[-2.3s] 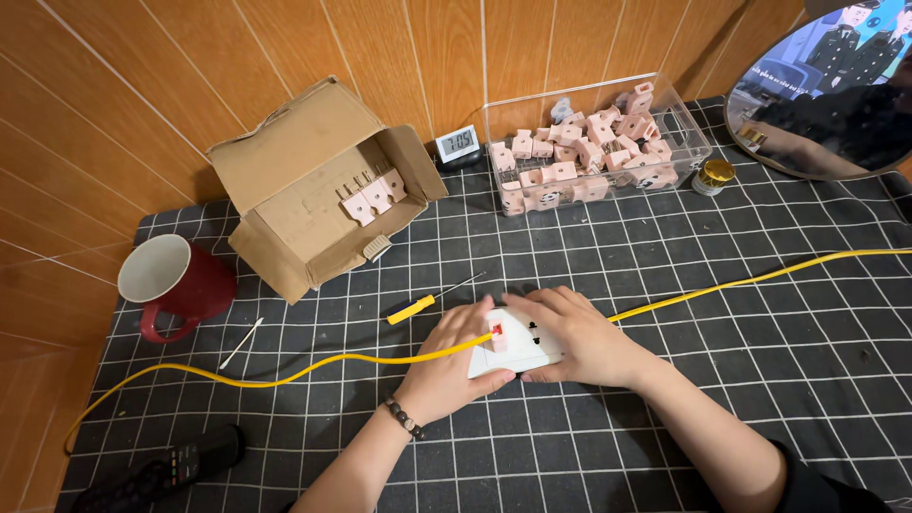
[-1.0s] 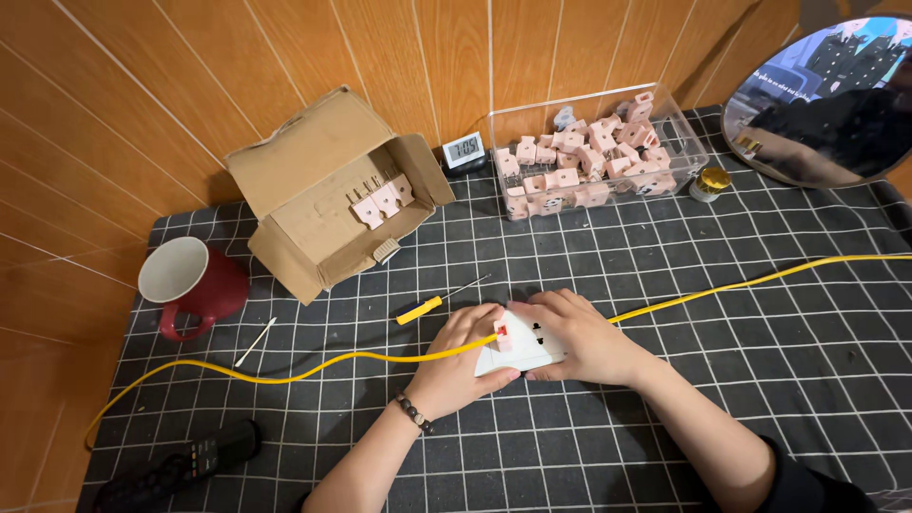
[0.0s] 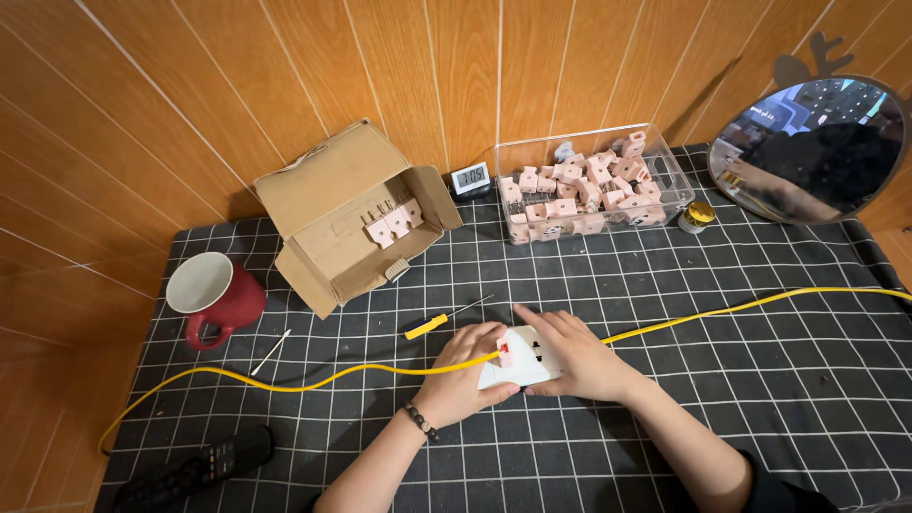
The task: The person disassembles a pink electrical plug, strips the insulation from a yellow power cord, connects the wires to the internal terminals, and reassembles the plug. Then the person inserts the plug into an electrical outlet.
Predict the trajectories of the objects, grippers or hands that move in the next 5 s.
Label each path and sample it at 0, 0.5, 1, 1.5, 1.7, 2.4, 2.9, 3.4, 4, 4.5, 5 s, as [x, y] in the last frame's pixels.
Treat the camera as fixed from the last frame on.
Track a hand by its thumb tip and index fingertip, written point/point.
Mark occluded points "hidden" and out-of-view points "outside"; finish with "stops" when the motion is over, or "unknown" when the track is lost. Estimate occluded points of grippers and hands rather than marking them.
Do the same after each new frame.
right hand: [527, 395]/[518, 308] [527, 395]/[512, 321] [527, 395]/[512, 318] [527, 395]/[512, 322] [528, 395]/[511, 327] [526, 395]/[518, 308] [528, 395]/[518, 309] [528, 395]/[520, 306] [527, 395]/[512, 325] stops

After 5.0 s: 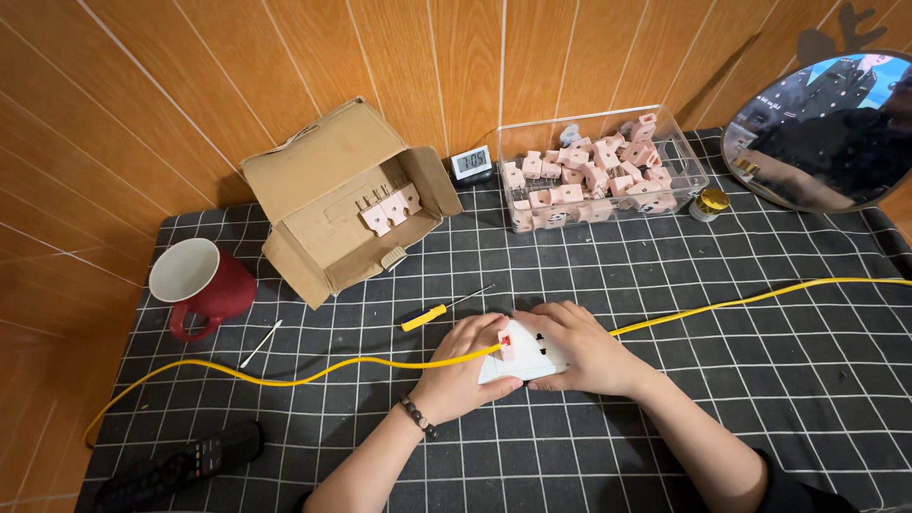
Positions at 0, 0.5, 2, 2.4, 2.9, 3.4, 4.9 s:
pink plug with yellow cord: [506, 346] [506, 346] [506, 346] [506, 346] [500, 345] [512, 364] [536, 342]
left hand: [516, 381]/[509, 317] [517, 382]/[508, 324] [516, 383]/[507, 324] [517, 385]/[501, 312] [510, 360]/[506, 320] [526, 371]/[522, 347] [512, 382]/[509, 321]
right hand: [531, 391]/[517, 314] [530, 391]/[515, 316] [530, 391]/[517, 315] [551, 390]/[530, 307] [539, 392]/[529, 317] [520, 402]/[513, 324] [535, 391]/[523, 316]

